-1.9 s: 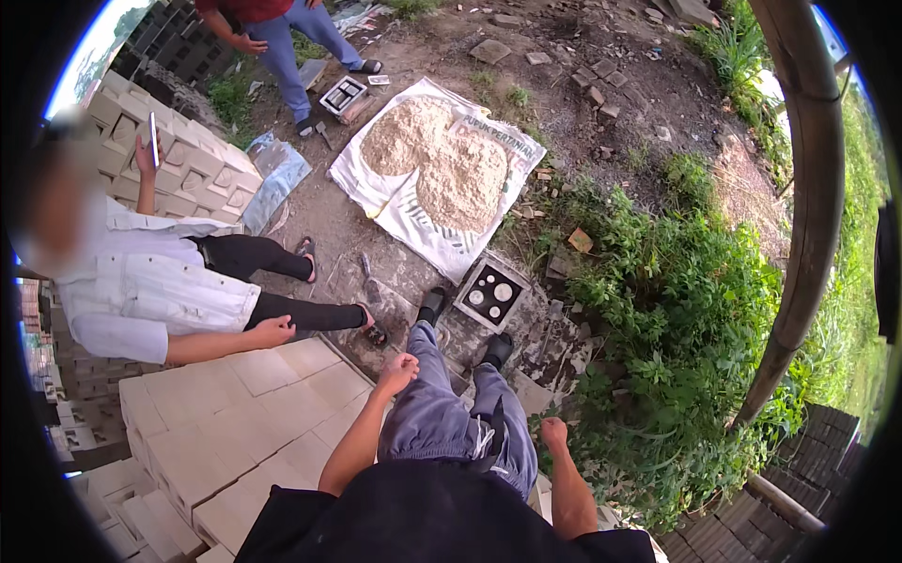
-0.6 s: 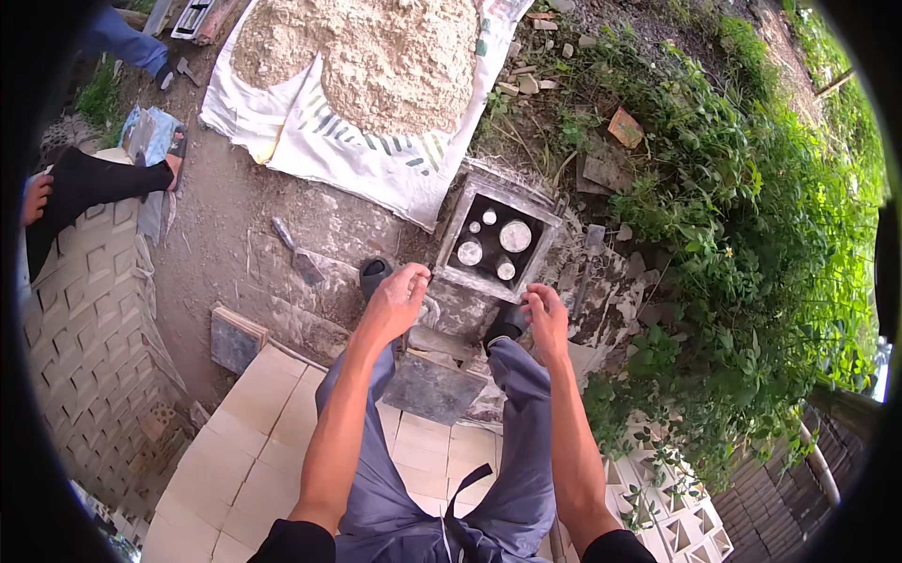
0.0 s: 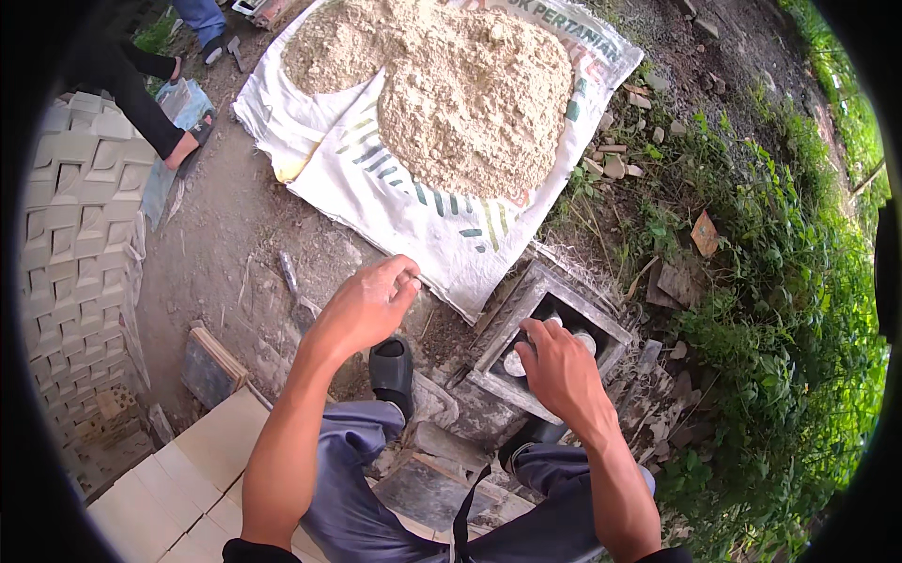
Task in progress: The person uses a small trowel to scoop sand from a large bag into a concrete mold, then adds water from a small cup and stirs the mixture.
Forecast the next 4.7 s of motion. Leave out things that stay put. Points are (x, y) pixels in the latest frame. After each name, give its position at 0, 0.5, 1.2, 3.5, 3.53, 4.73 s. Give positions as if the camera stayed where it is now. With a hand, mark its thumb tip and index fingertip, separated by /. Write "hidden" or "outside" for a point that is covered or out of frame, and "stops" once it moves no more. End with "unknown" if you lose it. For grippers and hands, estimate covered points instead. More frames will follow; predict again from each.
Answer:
small metal trowel: (297, 296) (297, 296) (297, 296) (500, 226) (500, 218) (504, 210)
left hand: (417, 286)/(412, 276) (383, 268)/(386, 248) (284, 268)/(287, 261) (421, 268)/(426, 259) (422, 261)/(426, 251) (420, 262)/(428, 243)
right hand: (523, 349)/(531, 328) (499, 350)/(509, 329) (378, 304)/(367, 289) (493, 263)/(503, 266) (491, 256)/(501, 260) (503, 234)/(521, 225)

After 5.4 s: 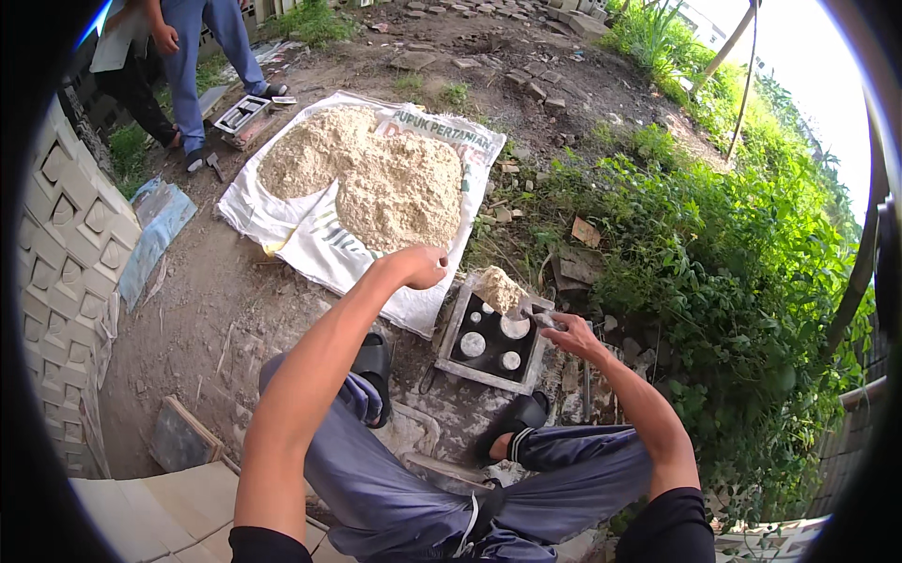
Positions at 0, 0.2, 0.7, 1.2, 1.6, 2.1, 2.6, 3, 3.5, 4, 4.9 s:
small metal trowel: (524, 308) (537, 330) (531, 331) (519, 328) (520, 331) (515, 332) (513, 331) (518, 326) (525, 328) (516, 327) (467, 287)
left hand: (444, 274)/(444, 266) (443, 293)/(443, 284) (433, 293)/(435, 284) (434, 302)/(435, 289) (431, 305)/(433, 291) (433, 309)/(435, 300) (435, 309)/(436, 299) (434, 312)/(434, 302) (437, 314)/(437, 302) (435, 315)/(437, 304) (392, 263)/(395, 255)
right hand: (545, 334)/(551, 321) (562, 355)/(567, 341) (550, 351)/(557, 335) (541, 345)/(548, 331) (538, 348)/(543, 333) (537, 346)/(540, 331) (536, 343)/(539, 331) (541, 340)/(544, 328) (554, 339)/(552, 324) (550, 336)/(549, 332) (482, 307)/(494, 309)

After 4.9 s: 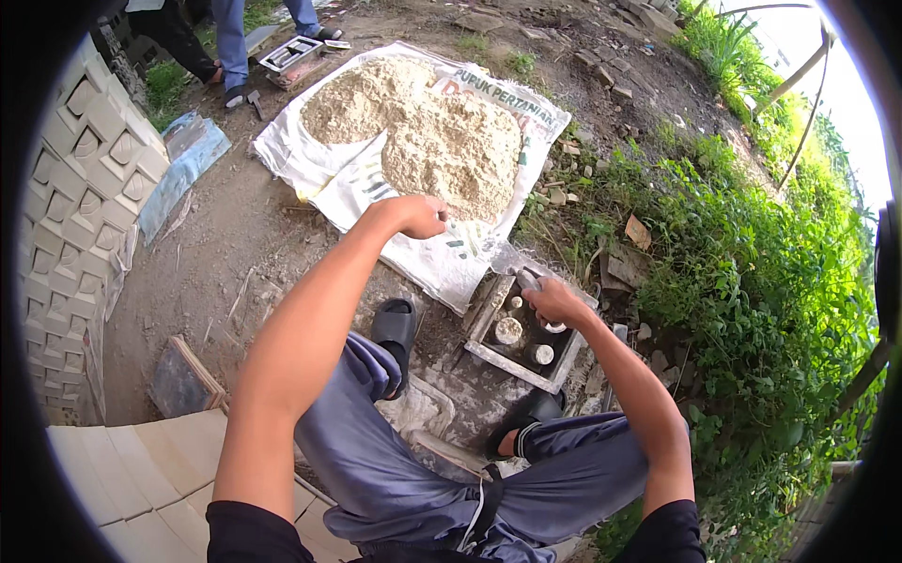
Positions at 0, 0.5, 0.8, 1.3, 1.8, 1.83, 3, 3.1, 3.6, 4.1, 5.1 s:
small metal trowel: (514, 267) (478, 225) (485, 211) (484, 213) (492, 225) (492, 226) (584, 330) (585, 332) (580, 327) (582, 326) (584, 310)
left hand: (439, 230)/(443, 221) (411, 252)/(408, 241) (413, 251)/(409, 240) (419, 253)/(415, 242) (435, 241)/(433, 237) (436, 240)/(434, 236) (474, 252)/(478, 248) (481, 259)/(481, 251) (481, 275)/(483, 264) (477, 275)/(478, 263) (474, 279)/(476, 265)
right hand: (527, 292)/(538, 296) (477, 248)/(493, 252) (479, 227)/(489, 230) (481, 229)/(495, 221) (490, 241)/(499, 239) (491, 241)/(499, 240) (605, 361)/(610, 346) (606, 361)/(610, 344) (604, 355)/(606, 333) (608, 352)/(609, 331) (614, 337)/(611, 317)

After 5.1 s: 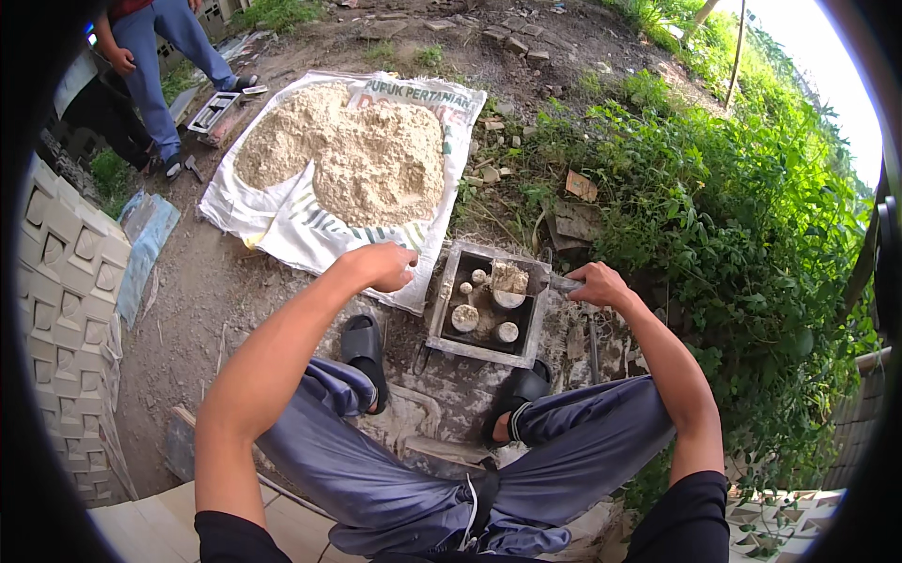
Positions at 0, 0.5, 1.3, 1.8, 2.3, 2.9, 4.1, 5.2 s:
small metal trowel: (536, 280) (525, 266) (505, 278) (498, 294) (492, 285) (501, 284) (526, 301) (496, 299)
right hand: (574, 300)/(567, 280) (567, 283)/(555, 266) (548, 296)/(547, 286) (526, 311)/(527, 308) (530, 301)/(537, 294) (535, 293)/(540, 284) (568, 311)/(564, 292) (536, 302)/(530, 286)

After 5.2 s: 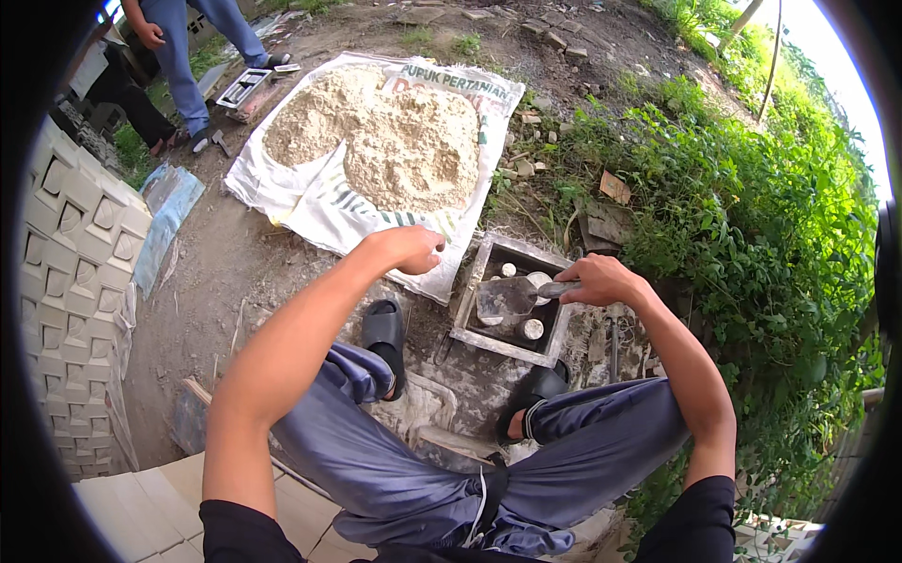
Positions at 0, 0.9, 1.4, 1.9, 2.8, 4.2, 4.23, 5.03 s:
small metal trowel: (523, 294) (451, 200) (449, 216) (436, 211) (416, 243) (421, 234) (420, 234) (427, 224)
white green-printed sack with sand pile: (409, 167) (402, 169) (410, 161) (406, 149) (386, 200) stops
left hand: (433, 260)/(435, 248) (447, 267)/(429, 252) (427, 256)/(428, 248) (407, 247)/(407, 249) (368, 290)/(370, 288) (376, 242)/(380, 239) (376, 241)/(380, 237) (370, 225)/(371, 225)
right hand: (564, 301)/(558, 284) (455, 230)/(467, 234) (453, 249)/(463, 257) (437, 238)/(451, 245) (421, 280)/(432, 281) (422, 256)/(432, 256) (422, 256)/(432, 256) (432, 250)/(443, 246)

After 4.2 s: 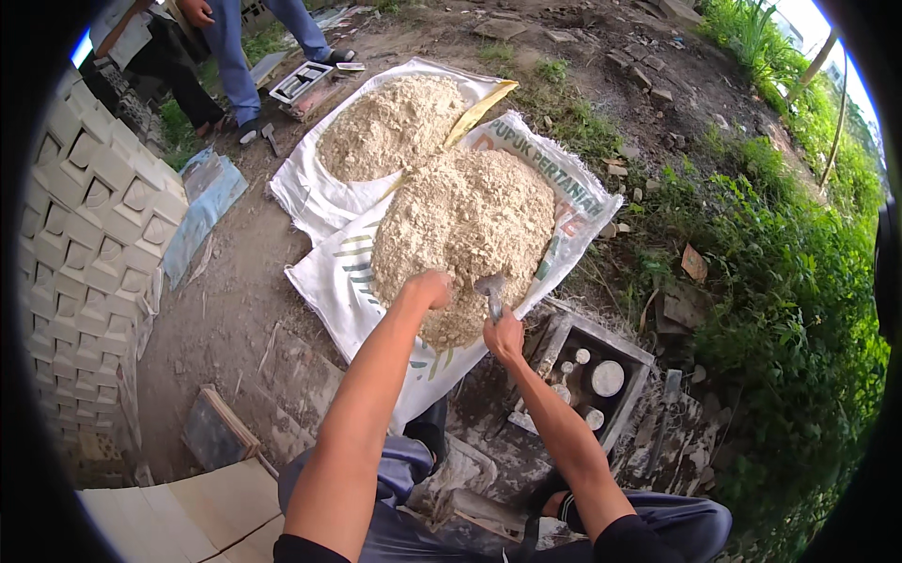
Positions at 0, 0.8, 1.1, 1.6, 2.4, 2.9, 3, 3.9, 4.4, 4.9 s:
small metal trowel: (492, 293) (505, 289) (507, 289) (528, 317) (633, 413) (618, 417) (619, 414) (613, 416) (620, 415) (615, 409)
left hand: (443, 295)/(447, 289) (439, 278)/(439, 275) (438, 277)/(442, 276) (463, 312)/(463, 291) (537, 381)/(542, 364) (552, 380)/(559, 366) (562, 380)/(567, 367) (537, 369)/(541, 361) (531, 367)/(537, 361) (534, 366)/(544, 350)
right hand: (491, 319)/(501, 318) (507, 321)/(519, 316) (512, 325)/(524, 317) (536, 355)/(549, 346) (644, 454)/(651, 436) (636, 452)/(645, 432) (635, 450)/(644, 429) (638, 447)/(642, 425) stops

